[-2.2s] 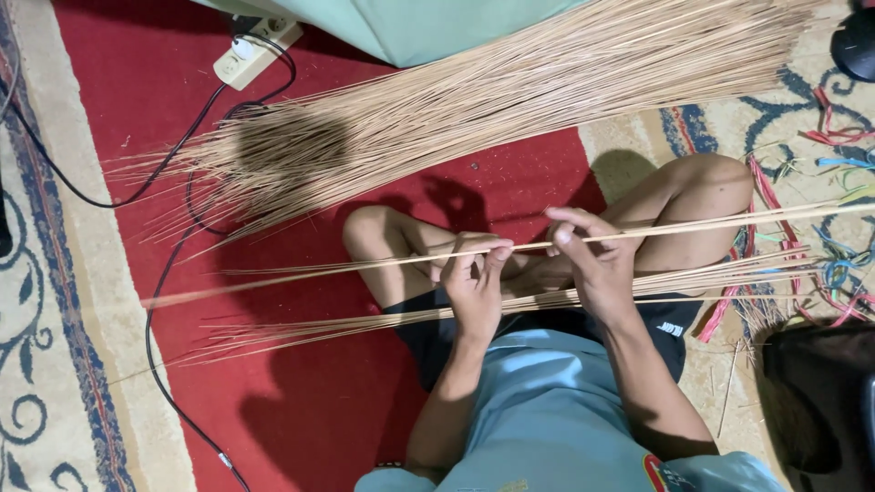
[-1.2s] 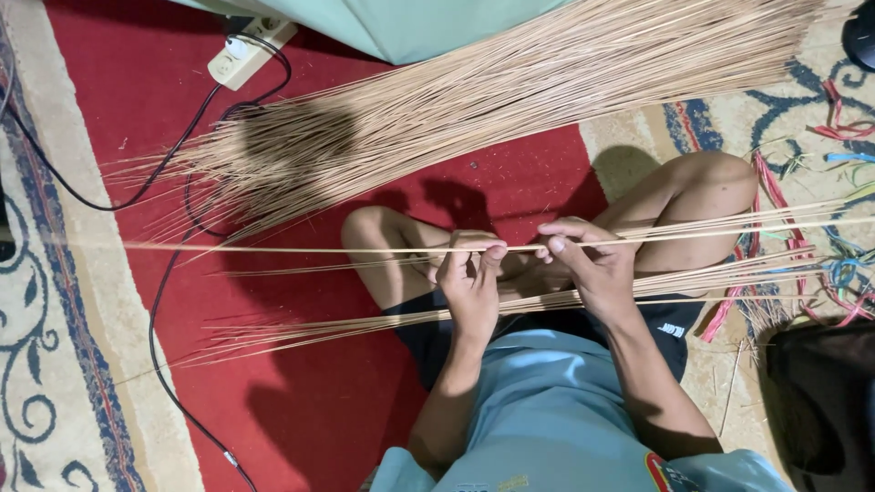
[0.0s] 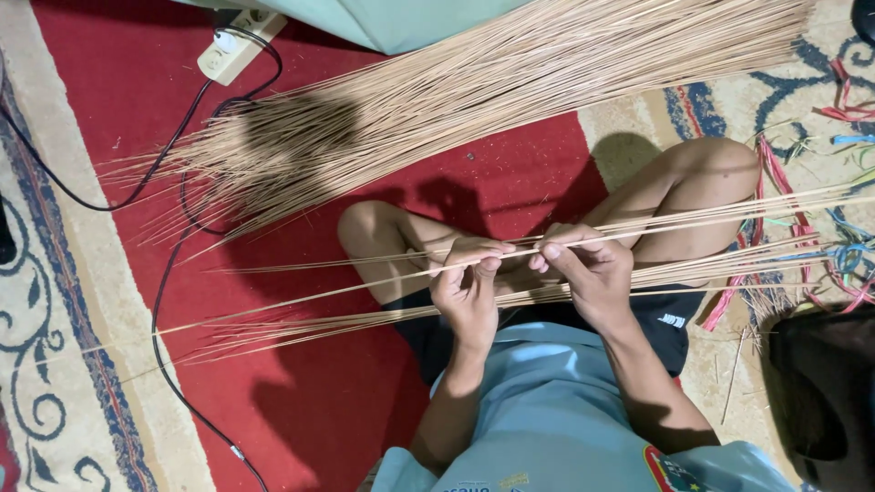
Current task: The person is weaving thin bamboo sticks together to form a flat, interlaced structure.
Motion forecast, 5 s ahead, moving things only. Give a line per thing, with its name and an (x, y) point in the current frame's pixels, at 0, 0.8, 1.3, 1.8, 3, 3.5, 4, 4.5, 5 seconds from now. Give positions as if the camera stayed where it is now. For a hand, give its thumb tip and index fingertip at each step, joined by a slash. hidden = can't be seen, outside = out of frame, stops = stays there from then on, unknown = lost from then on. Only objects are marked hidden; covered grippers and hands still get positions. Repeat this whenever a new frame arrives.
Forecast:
left hand: (500, 253)/(502, 255) (501, 259)/(506, 263) (525, 256)/(517, 253) (520, 258)/(519, 260) (493, 245)/(508, 246) (509, 246)/(524, 244) (498, 242)/(514, 244) (493, 244)/(509, 247) (499, 247)/(519, 246)
right hand: (545, 249)/(540, 256) (562, 253)/(552, 258) (550, 255)/(545, 255) (555, 252)/(548, 255) (582, 232)/(572, 233) (565, 242)/(559, 243) (587, 229)/(573, 234) (566, 247)/(563, 236) (561, 248)/(563, 231)

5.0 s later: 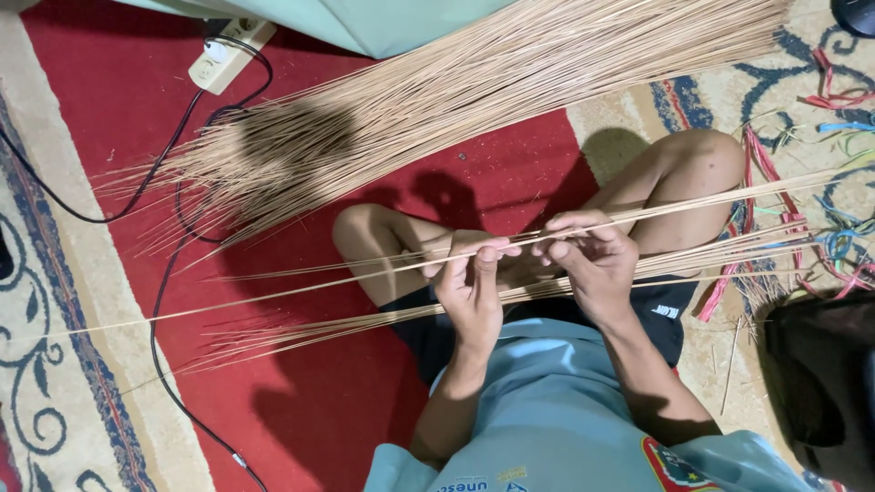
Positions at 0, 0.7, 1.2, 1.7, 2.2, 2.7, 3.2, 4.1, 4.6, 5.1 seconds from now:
left hand: (488, 242)/(509, 241) (495, 243)/(515, 241) (486, 243)/(505, 241) (488, 244)/(505, 244) (480, 240)/(496, 242) (486, 242)/(503, 239) (480, 242)/(500, 239) (472, 235)/(498, 228) (467, 238)/(494, 233) (479, 241)/(503, 235)
right hand: (551, 243)/(553, 226) (575, 235)/(542, 238) (526, 253)/(524, 232) (531, 248)/(524, 236) (538, 245)/(528, 232) (533, 239)/(530, 244) (544, 243)/(540, 250) (542, 225)/(535, 233) (563, 220)/(557, 212) (543, 224)/(541, 232)

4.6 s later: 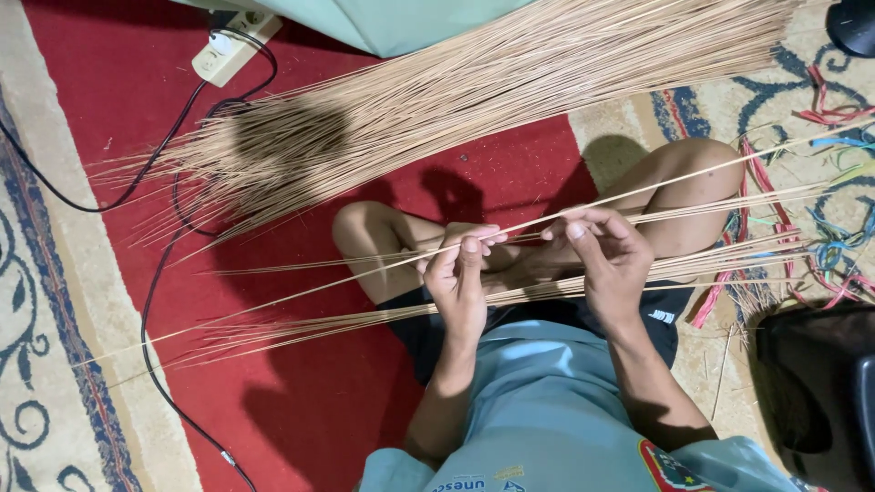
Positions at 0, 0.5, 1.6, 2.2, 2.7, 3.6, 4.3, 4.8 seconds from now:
left hand: (474, 234)/(500, 230) (485, 238)/(509, 232) (455, 234)/(482, 234) (461, 232)/(483, 228) (463, 234)/(489, 230) (499, 233)/(509, 232) (489, 235)/(503, 238) (473, 244)/(505, 243)
right hand: (568, 220)/(562, 212) (548, 223)/(546, 231) (548, 238)/(545, 243) (564, 210)/(558, 218) (552, 230)/(542, 246) (557, 224)/(559, 208) (563, 221)/(556, 215) (566, 226)/(559, 219)

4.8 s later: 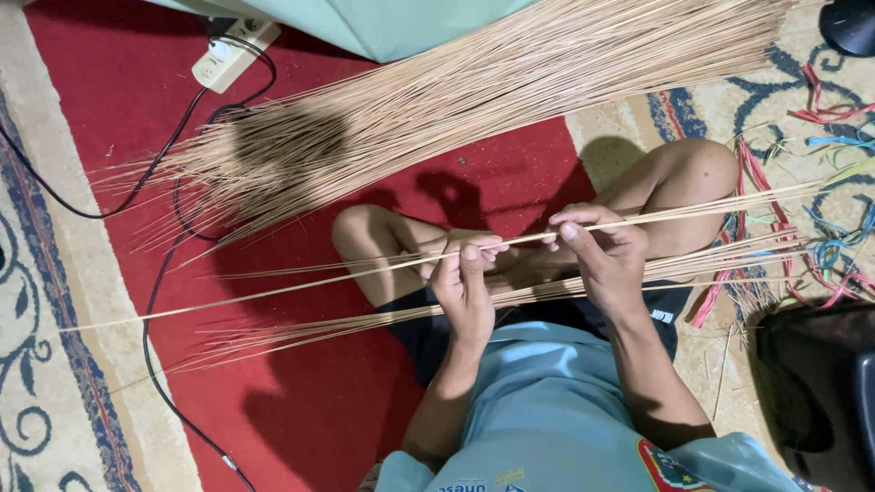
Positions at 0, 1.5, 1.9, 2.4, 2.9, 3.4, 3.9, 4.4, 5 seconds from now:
single thin bamboo stick: (458, 253) (447, 262) (437, 263) (431, 272) (422, 283) (423, 281) (421, 271) (422, 267) (406, 269)
left hand: (469, 244)/(501, 242) (480, 256)/(506, 249) (472, 254)/(500, 249) (478, 254)/(502, 247) (487, 248)/(509, 243) (494, 247)/(515, 238) (485, 247)/(508, 237) (487, 245)/(510, 237) (501, 257)/(509, 236)
right hand: (562, 225)/(555, 219) (527, 256)/(523, 253) (530, 252)/(524, 252) (531, 244)/(523, 244) (538, 232)/(527, 239) (533, 233)/(528, 240) (524, 258)/(522, 271) (538, 237)/(536, 210) (569, 250)/(562, 249)

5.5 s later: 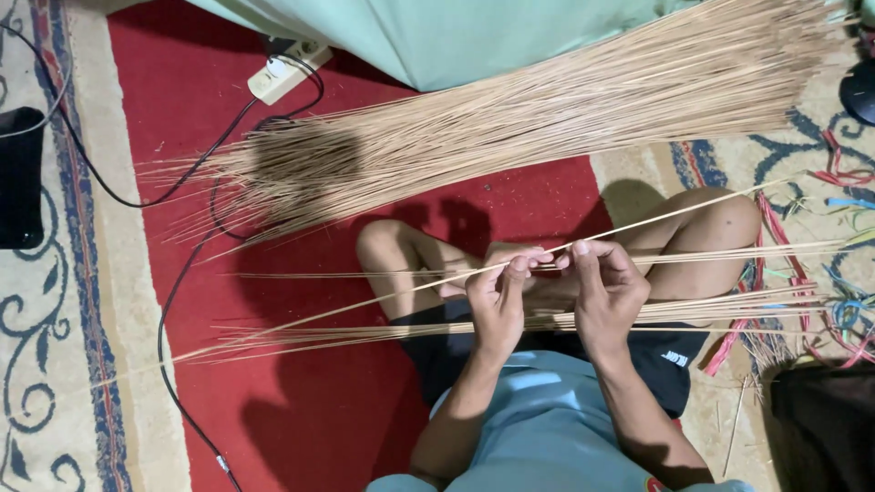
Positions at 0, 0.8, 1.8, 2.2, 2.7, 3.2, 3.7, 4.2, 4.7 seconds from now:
single thin bamboo stick: (444, 280) (423, 269) (397, 269) (386, 268) (373, 269) (370, 265) (365, 278) (362, 263) (365, 261)
left hand: (521, 254)/(543, 251) (540, 255)/(547, 250) (521, 249)/(537, 248) (520, 244)/(534, 243) (514, 244)/(530, 244) (518, 243)/(535, 246) (520, 247)/(539, 249) (504, 252)/(523, 254) (494, 248)/(513, 247)
right hand: (579, 240)/(569, 250) (574, 247)/(569, 244) (574, 243)/(572, 235) (568, 243)/(560, 238) (577, 239)/(570, 235) (597, 237)/(585, 246) (620, 236)/(588, 250) (589, 252)/(575, 249) (595, 253)/(583, 248)

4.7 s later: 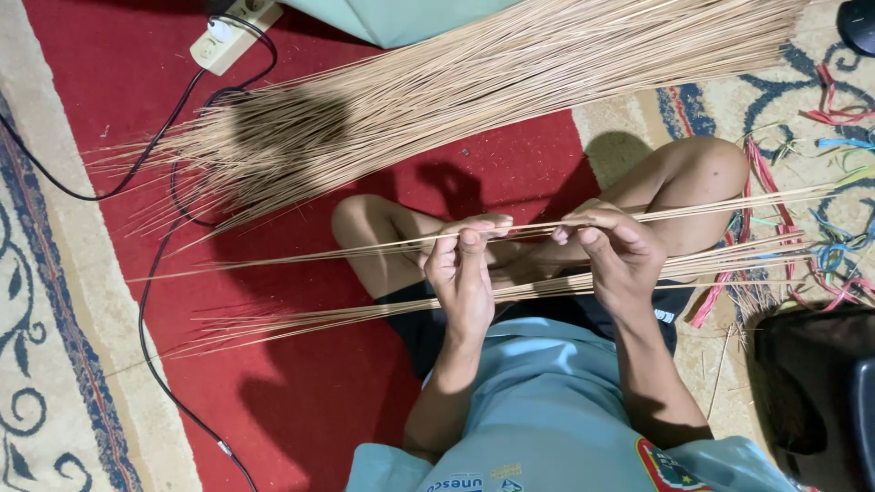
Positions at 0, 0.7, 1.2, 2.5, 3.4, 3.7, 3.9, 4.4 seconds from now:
single thin bamboo stick: (328, 254) (329, 255) (323, 256) (330, 261) (330, 265) (329, 265) (328, 263) (332, 281)
right hand: (578, 227)/(565, 221) (591, 213)/(585, 211) (605, 223)/(579, 210) (613, 219)/(578, 250) (586, 217)/(560, 229) (579, 221)/(558, 233) (589, 220)/(582, 213) (598, 215)/(597, 211)

